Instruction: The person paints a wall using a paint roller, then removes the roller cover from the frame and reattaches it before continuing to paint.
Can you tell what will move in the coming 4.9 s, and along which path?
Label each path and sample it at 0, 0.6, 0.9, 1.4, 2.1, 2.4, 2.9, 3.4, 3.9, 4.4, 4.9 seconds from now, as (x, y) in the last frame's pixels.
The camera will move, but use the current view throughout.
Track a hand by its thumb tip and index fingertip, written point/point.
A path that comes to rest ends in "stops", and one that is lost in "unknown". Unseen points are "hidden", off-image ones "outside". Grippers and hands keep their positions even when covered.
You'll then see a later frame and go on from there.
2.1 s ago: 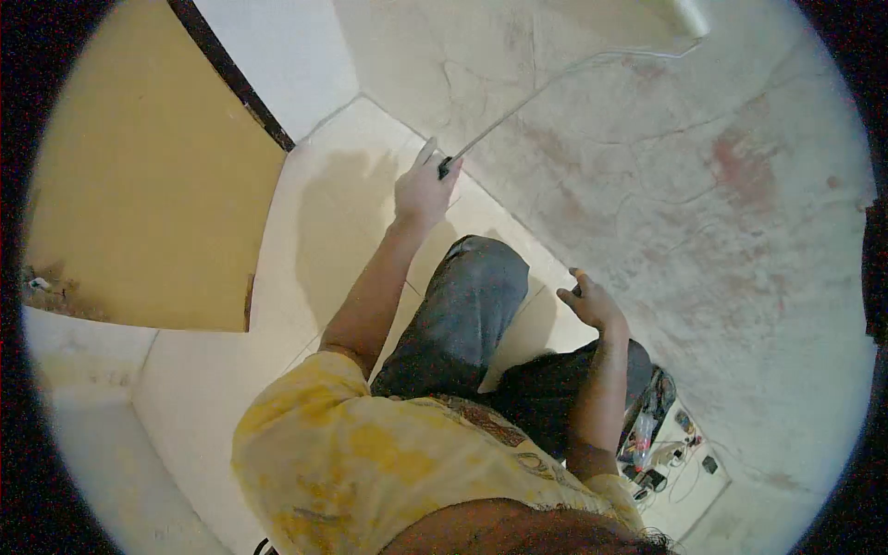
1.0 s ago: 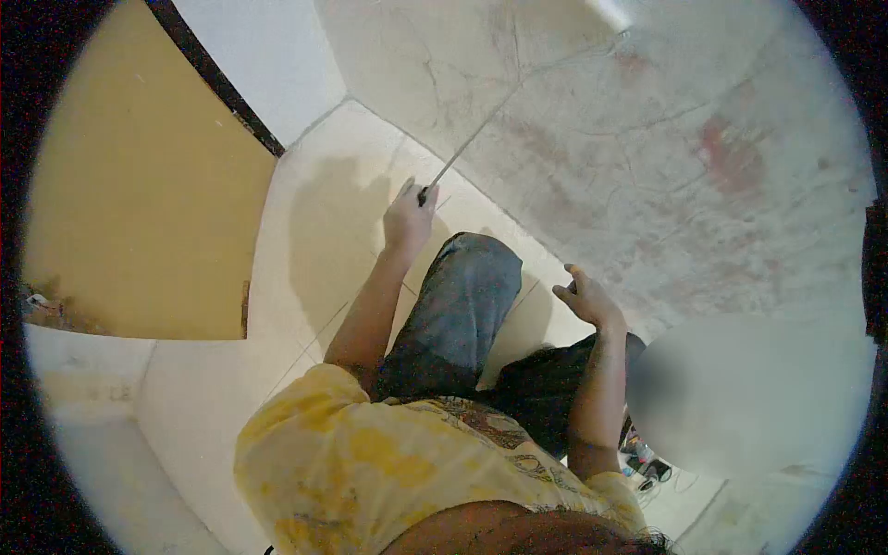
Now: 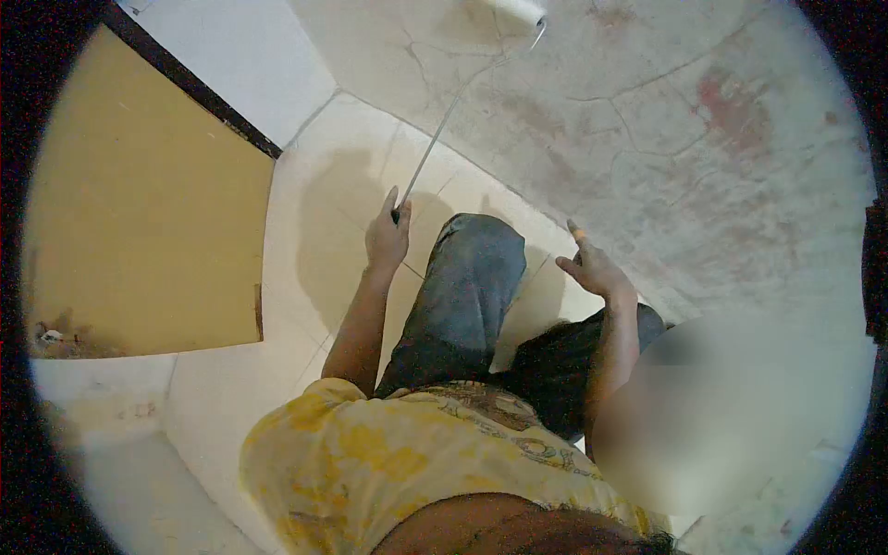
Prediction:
long-handled paint roller: (443, 126) (436, 125) (448, 93) (433, 138) (453, 125) (461, 103) (444, 154) (472, 70) (453, 130) (451, 158) (484, 83)
left hand: (409, 204)/(395, 196) (407, 212)/(397, 214) (423, 188)/(415, 185) (410, 226)/(397, 223) (429, 207)/(428, 215) (431, 187)/(426, 191) (419, 227)/(415, 236) (441, 171)/(436, 172) (421, 213)/(415, 214) (423, 237)/(420, 247) (443, 176)/(440, 185)
right hand: (560, 262)/(574, 222) (563, 260)/(573, 229) (564, 257)/(571, 235) (569, 251)/(569, 249) (569, 250)/(568, 246) (569, 248)/(570, 246) (569, 248)/(570, 248) (570, 249)/(573, 247) (575, 256)/(568, 231) (583, 261)/(570, 230) (584, 261)/(571, 231)

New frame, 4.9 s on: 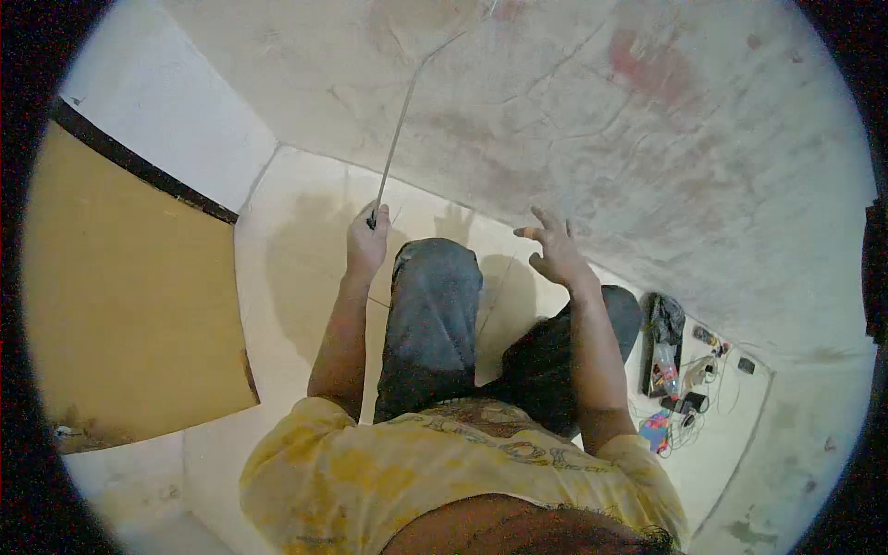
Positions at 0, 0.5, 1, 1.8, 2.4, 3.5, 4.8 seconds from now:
long-handled paint roller: (404, 111) (406, 212) (413, 157) (418, 151) (405, 224) (390, 176) (398, 176)
left hand: (384, 211)/(384, 220) (386, 289)/(388, 301) (390, 237)/(388, 247) (385, 226)/(384, 233) (388, 298)/(391, 313) (372, 249)/(374, 267) (383, 254)/(385, 274)
right hand: (539, 259)/(520, 233) (537, 260)/(517, 235) (539, 260)/(521, 237) (537, 259)/(518, 237) (536, 260)/(517, 237) (532, 260)/(513, 240) (518, 253)/(503, 234)

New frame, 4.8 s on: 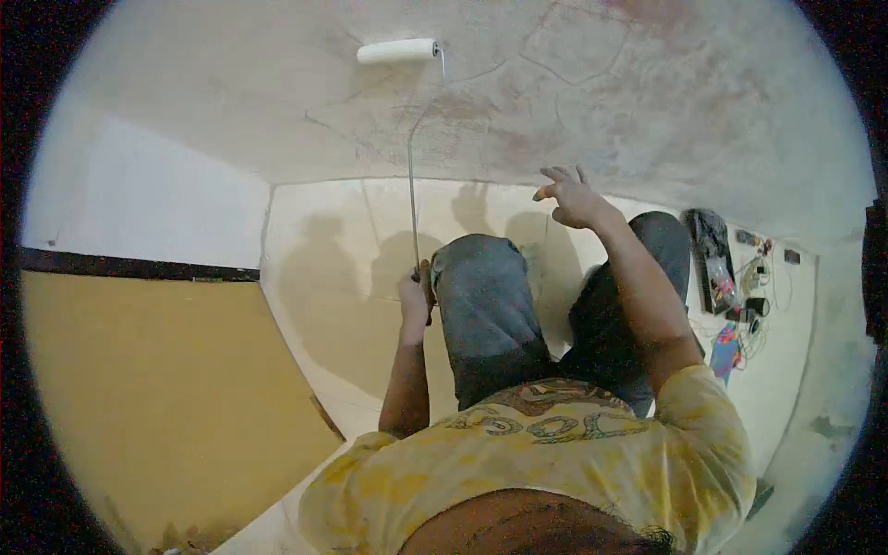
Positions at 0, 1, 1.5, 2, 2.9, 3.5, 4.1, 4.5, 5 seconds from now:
long-handled paint roller: (412, 175) (416, 174) (396, 154) (508, 56) (621, 94) (607, 142) (576, 145) (569, 146) (599, 175)
left hand: (425, 259)/(433, 277) (419, 258)/(428, 278) (383, 251)/(385, 268) (425, 128)/(398, 147) (463, 46)/(479, 54) (549, 65)/(548, 88) (536, 98)/(527, 99) (594, 119)/(582, 114) (648, 161)/(632, 155)
right hand: (562, 213)/(539, 199) (556, 214)/(534, 200) (534, 202)/(514, 180) (551, 107)/(573, 52) (613, 102)/(628, 103) (587, 148)/(586, 154) (558, 162)/(563, 157) (560, 167)/(558, 157) (564, 171)/(553, 145)

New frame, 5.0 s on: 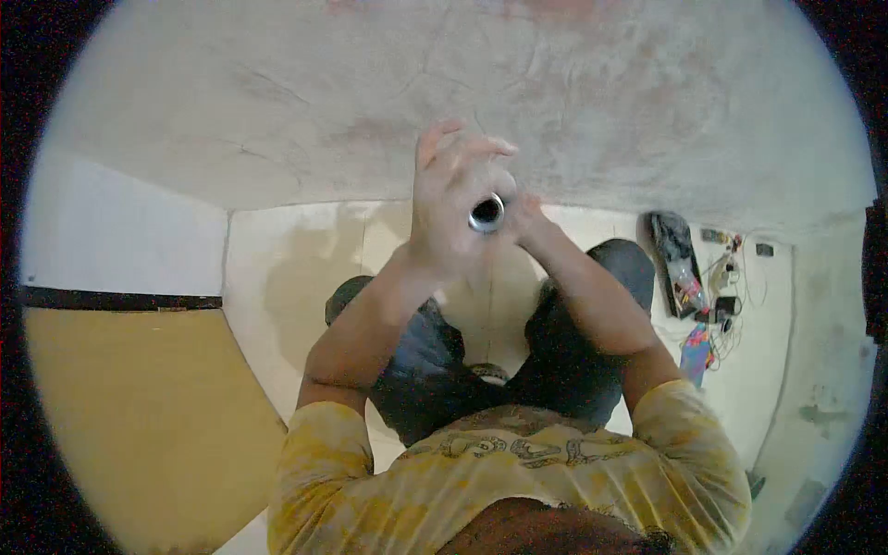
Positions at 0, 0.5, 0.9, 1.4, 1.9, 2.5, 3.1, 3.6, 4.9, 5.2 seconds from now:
long-handled paint roller: (486, 212) (480, 197) (470, 219) (419, 228) (383, 163) (388, 108) (359, 111) (324, 119) (311, 103) (332, 98)
left hand: (530, 197)/(505, 193) (506, 194)/(488, 199) (548, 237)/(528, 236) (583, 342)/(560, 315) (580, 327)/(578, 301) (578, 339)/(586, 328) (387, 129)/(324, 76) (351, 125)/(291, 68) (365, 118)/(286, 84) (382, 120)/(305, 78)
right hand: (458, 207)/(448, 177) (442, 204)/(445, 187) (437, 216)/(432, 205) (434, 232)/(420, 218) (441, 253)/(433, 214) (467, 237)/(471, 208) (458, 213)/(470, 200) (428, 227)/(424, 192) (427, 205)/(425, 164) (445, 216)/(447, 177)

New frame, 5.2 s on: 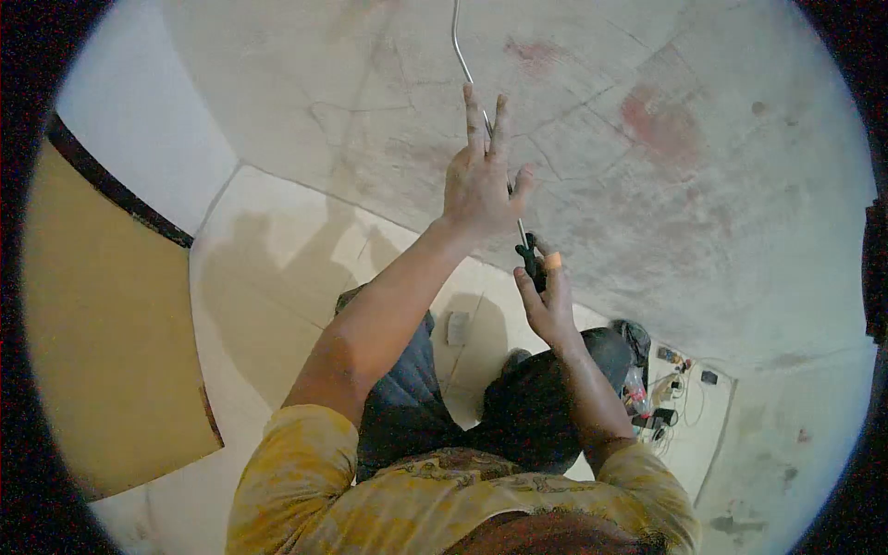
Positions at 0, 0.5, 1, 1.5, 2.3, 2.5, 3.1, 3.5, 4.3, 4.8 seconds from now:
long-handled paint roller: (487, 122) (449, 120) (477, 152) (440, 112) hidden hidden hidden hidden hidden hidden
left hand: (521, 168)/(494, 94) (497, 140)/(446, 77) (495, 145)/(451, 88) (580, 263)/(609, 213) (589, 302)/(624, 258) (589, 301)/(620, 260) (589, 292)/(612, 254) (587, 293)/(610, 254) (591, 292)/(593, 265) (591, 290)/(609, 255)
right hand: (521, 269)/(533, 237) (525, 241)/(528, 204) (530, 252)/(536, 217) (506, 241)/(508, 213) unknown

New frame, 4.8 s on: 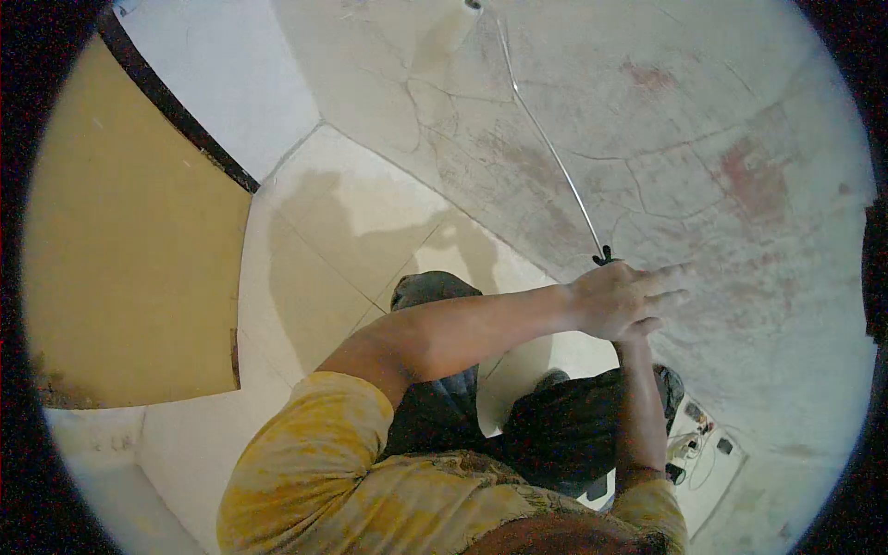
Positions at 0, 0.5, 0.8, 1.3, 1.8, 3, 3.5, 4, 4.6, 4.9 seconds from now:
long-handled paint roller: hidden hidden hidden hidden hidden (679, 285) (610, 180) (558, 125) (628, 59) (610, 49)
left hand: (654, 327)/(679, 296) (654, 327)/(679, 294) (654, 328)/(679, 296) (650, 325)/(679, 297) (646, 331)/(680, 303) (654, 364)/(674, 344) (663, 305)/(656, 302) (627, 217)/(623, 238) (610, 167)/(610, 193) (609, 172)/(608, 199)

